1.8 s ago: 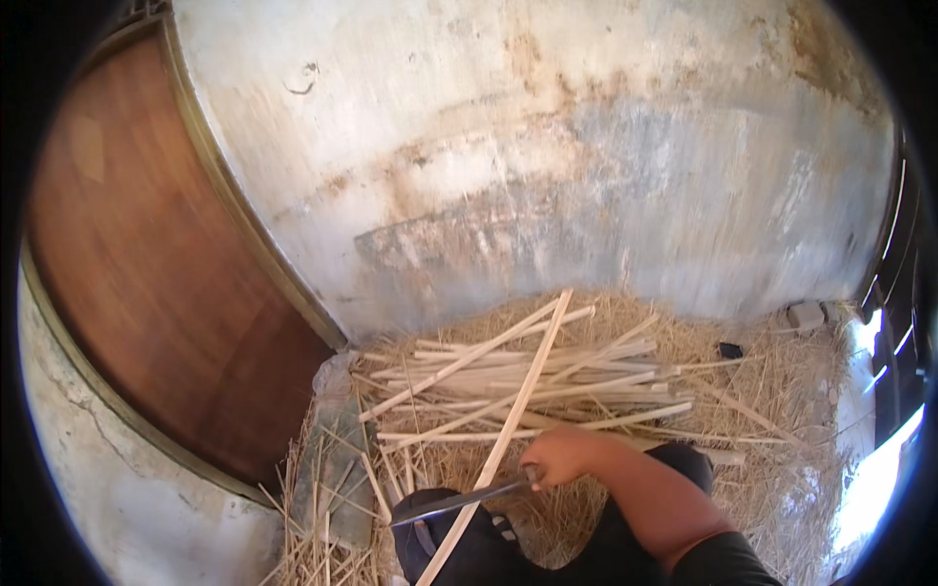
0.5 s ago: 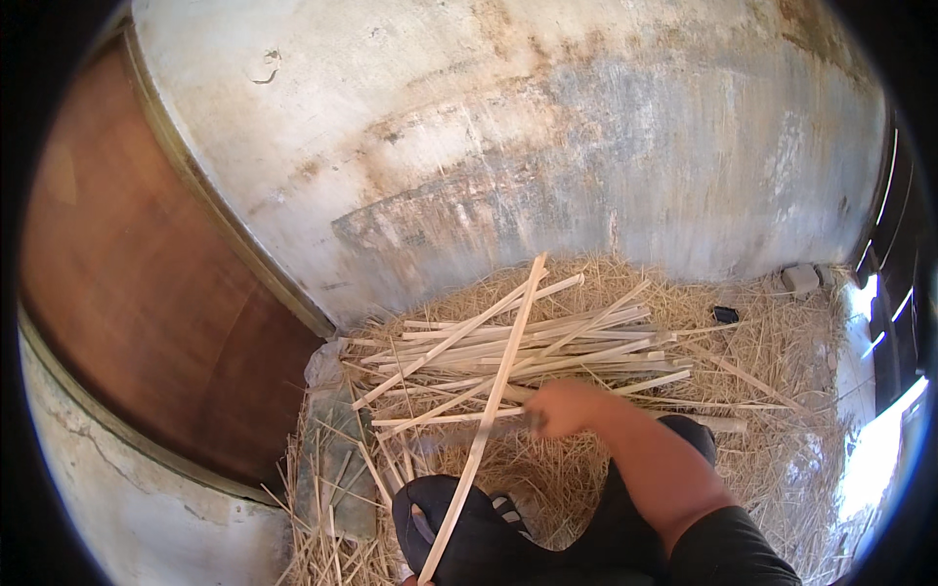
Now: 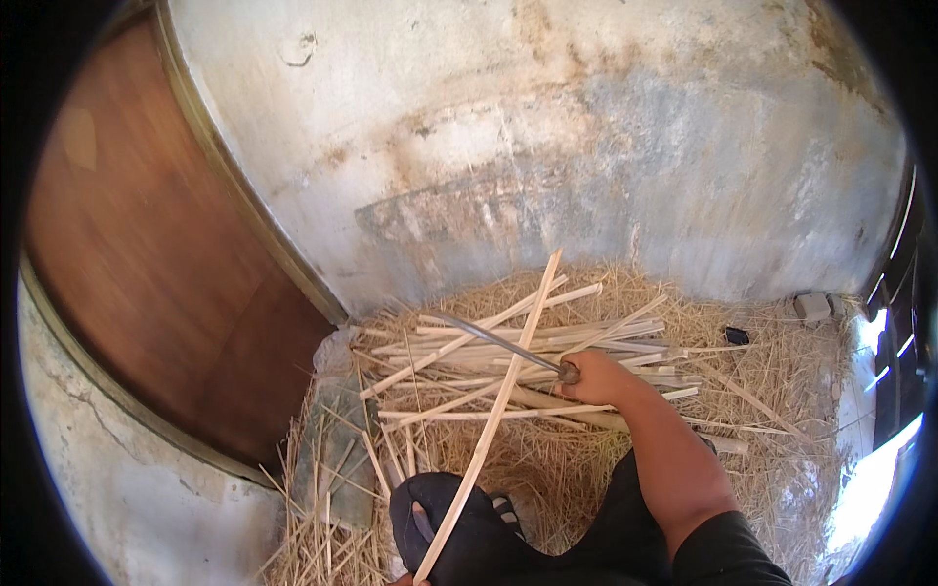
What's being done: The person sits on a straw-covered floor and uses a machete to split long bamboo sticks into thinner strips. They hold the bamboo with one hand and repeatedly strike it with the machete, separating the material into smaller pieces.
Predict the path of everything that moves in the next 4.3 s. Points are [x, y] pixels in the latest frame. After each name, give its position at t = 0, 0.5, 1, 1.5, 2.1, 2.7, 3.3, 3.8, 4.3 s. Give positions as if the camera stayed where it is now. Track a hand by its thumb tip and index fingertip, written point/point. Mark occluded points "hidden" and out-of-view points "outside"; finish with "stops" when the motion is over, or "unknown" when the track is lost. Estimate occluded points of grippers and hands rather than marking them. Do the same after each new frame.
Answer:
machete: [509, 347] [501, 372] [476, 390] [464, 481] [510, 344] [468, 447] [471, 459] [504, 365] [486, 388]
right hand: [556, 404]/[559, 388] [559, 409]/[556, 399] [549, 412]/[543, 397] [538, 444]/[527, 433] [558, 392]/[556, 379] [544, 437]/[540, 423] [544, 436]/[537, 423] [558, 404]/[556, 393] [559, 406]/[551, 393]

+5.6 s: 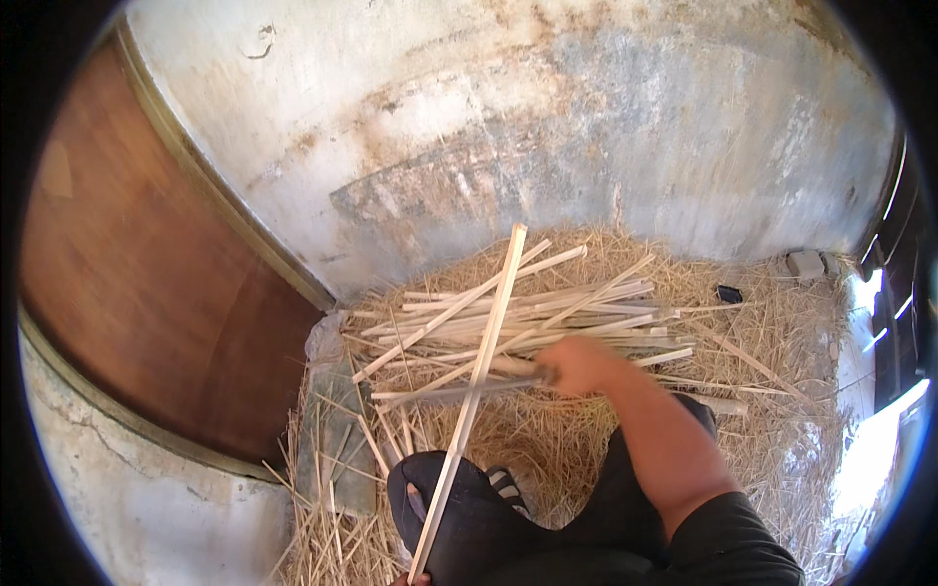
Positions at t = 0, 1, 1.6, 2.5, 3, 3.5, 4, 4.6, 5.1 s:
machete: [476, 388] [456, 443] [516, 307] [567, 249] [590, 218] [633, 226] [633, 228] [529, 289] [483, 379]
wide pale bamboo strip: [472, 398] [467, 407] [480, 406] [415, 410] [379, 494] hidden hidden hidden [400, 442]
narrow bamboo strip with a node: [522, 337] [522, 337] [522, 337] [522, 337] [522, 337] [522, 337] [534, 332] [497, 311] [469, 381]
left hand: [423, 578]/[420, 577] [422, 572]/[407, 572] [416, 571]/[405, 571] [396, 584]/[383, 575] outside [442, 432]/[434, 422] [462, 385]/[453, 377] [405, 409]/[394, 412] [423, 553]/[423, 555]
right hand: [554, 384]/[544, 373] [541, 403]/[533, 389] [565, 355]/[557, 344] [579, 306]/[589, 292] [585, 287]/[596, 283] [610, 273]/[623, 283] [615, 277]/[629, 291] [576, 332]/[585, 321] [561, 382]/[556, 370]

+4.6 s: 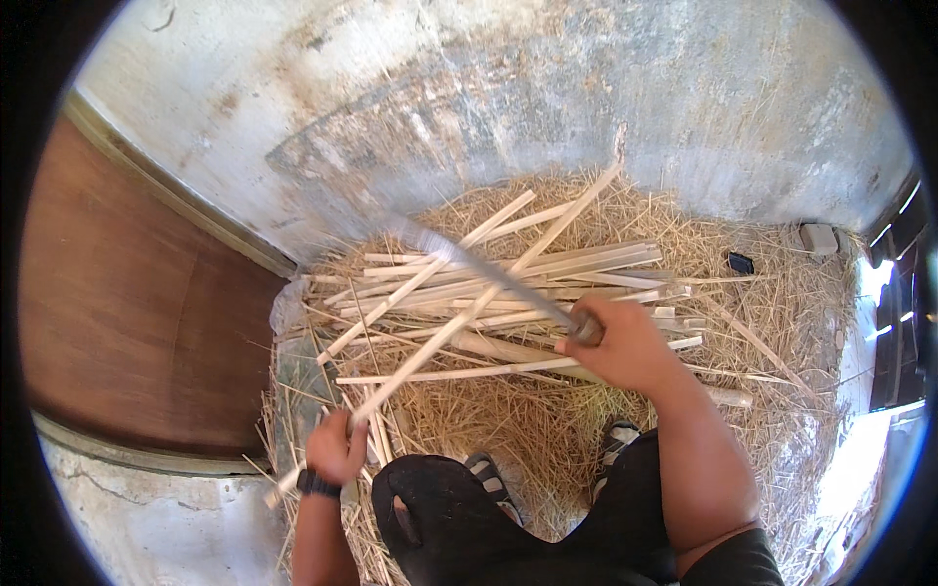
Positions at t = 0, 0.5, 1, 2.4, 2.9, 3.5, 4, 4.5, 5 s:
machete: [506, 281] [450, 400] [427, 425] [434, 458] [453, 445] [467, 367] [443, 473] [469, 401] [498, 309]
narrow bamboo strip with a node: [460, 321] [427, 420] [447, 434] [469, 419] [493, 437] [448, 441] [458, 430] [474, 434] [492, 434]
left hand: [364, 424]/[353, 425] [404, 575]/[405, 571] [407, 574]/[414, 573] [406, 566]/[405, 560] [416, 576]/[414, 567] [404, 585]/[411, 582] [404, 582]/[413, 576] [407, 578]/[415, 577] [414, 584]/[415, 583]
right hand: [571, 346]/[583, 327] [549, 403]/[543, 386] [519, 440]/[515, 408] [520, 445]/[512, 417] [547, 432]/[543, 403] [554, 397]/[552, 368] [540, 430]/[538, 406] [544, 418]/[545, 389] [559, 380]/[566, 353]

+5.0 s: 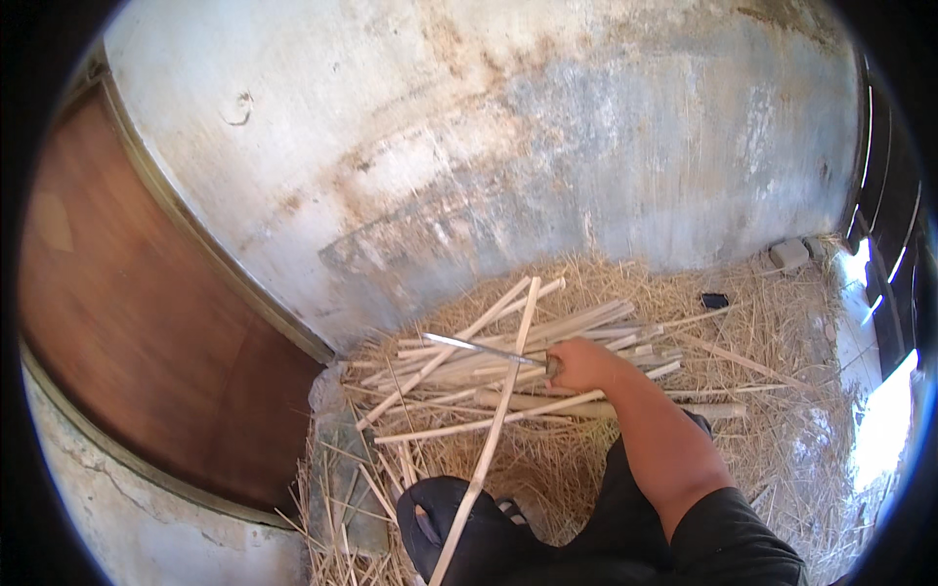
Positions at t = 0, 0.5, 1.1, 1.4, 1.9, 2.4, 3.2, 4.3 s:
machete: [495, 352] [457, 430] [511, 332] [500, 371] [496, 340] [467, 384] [478, 366] [458, 464]
narrow bamboo strip with a node: [495, 428] [466, 441] [487, 446] [483, 443] [471, 439] [460, 432] [470, 430] [483, 432]
right hand: [545, 398]/[549, 379] [535, 416]/[535, 397] [551, 388]/[547, 372] [551, 392]/[546, 373] [547, 385]/[543, 370] [531, 405]/[530, 387] [534, 401]/[536, 383] [526, 444]/[525, 424]

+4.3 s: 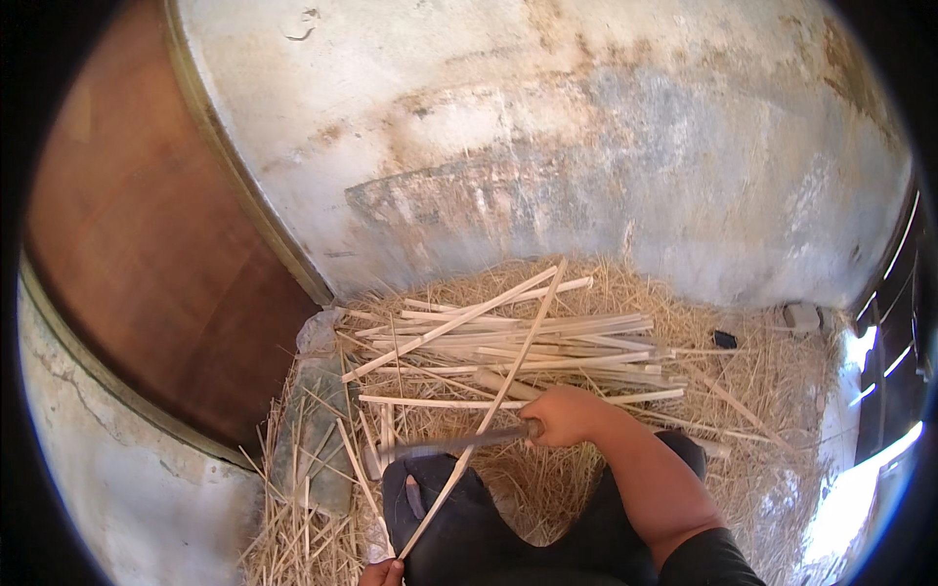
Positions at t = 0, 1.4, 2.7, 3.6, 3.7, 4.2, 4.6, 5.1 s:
machete: [463, 442] [520, 334] [506, 345] [455, 435] [479, 417] [486, 393] [499, 368] [513, 341]
narrow bamboo strip with a node: [491, 413] [485, 406] [482, 401] [475, 401] [482, 407] stops
right hand: [539, 437]/[541, 416] [564, 392]/[562, 374] [559, 394]/[558, 379] [533, 427]/[527, 410] [542, 422]/[534, 405] [547, 412]/[553, 393] [549, 403]/[552, 389] [562, 380]/[558, 368]

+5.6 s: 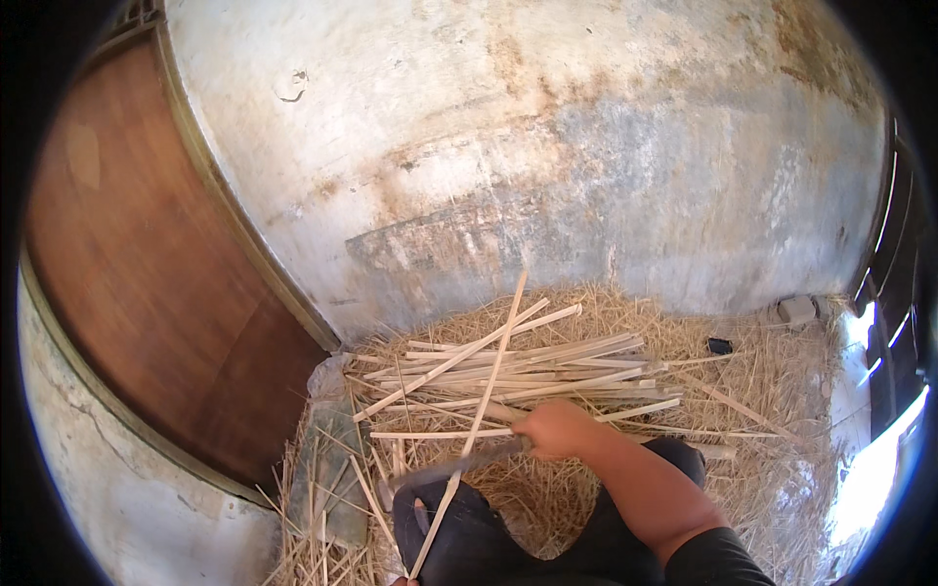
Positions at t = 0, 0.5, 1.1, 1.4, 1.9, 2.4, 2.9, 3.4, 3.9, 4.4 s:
machete: [465, 463] [495, 406] [509, 363] [528, 355] [487, 386] [468, 458] [552, 350] [522, 356] [487, 407] [464, 473]
right hand: [535, 444]/[533, 429] [553, 420]/[546, 408] [556, 404]/[552, 390] [565, 401]/[559, 390] [550, 407]/[544, 397] [551, 424]/[544, 411] [579, 403]/[577, 390] [564, 404]/[568, 390] [550, 423]/[546, 408] [535, 455]/[532, 441]

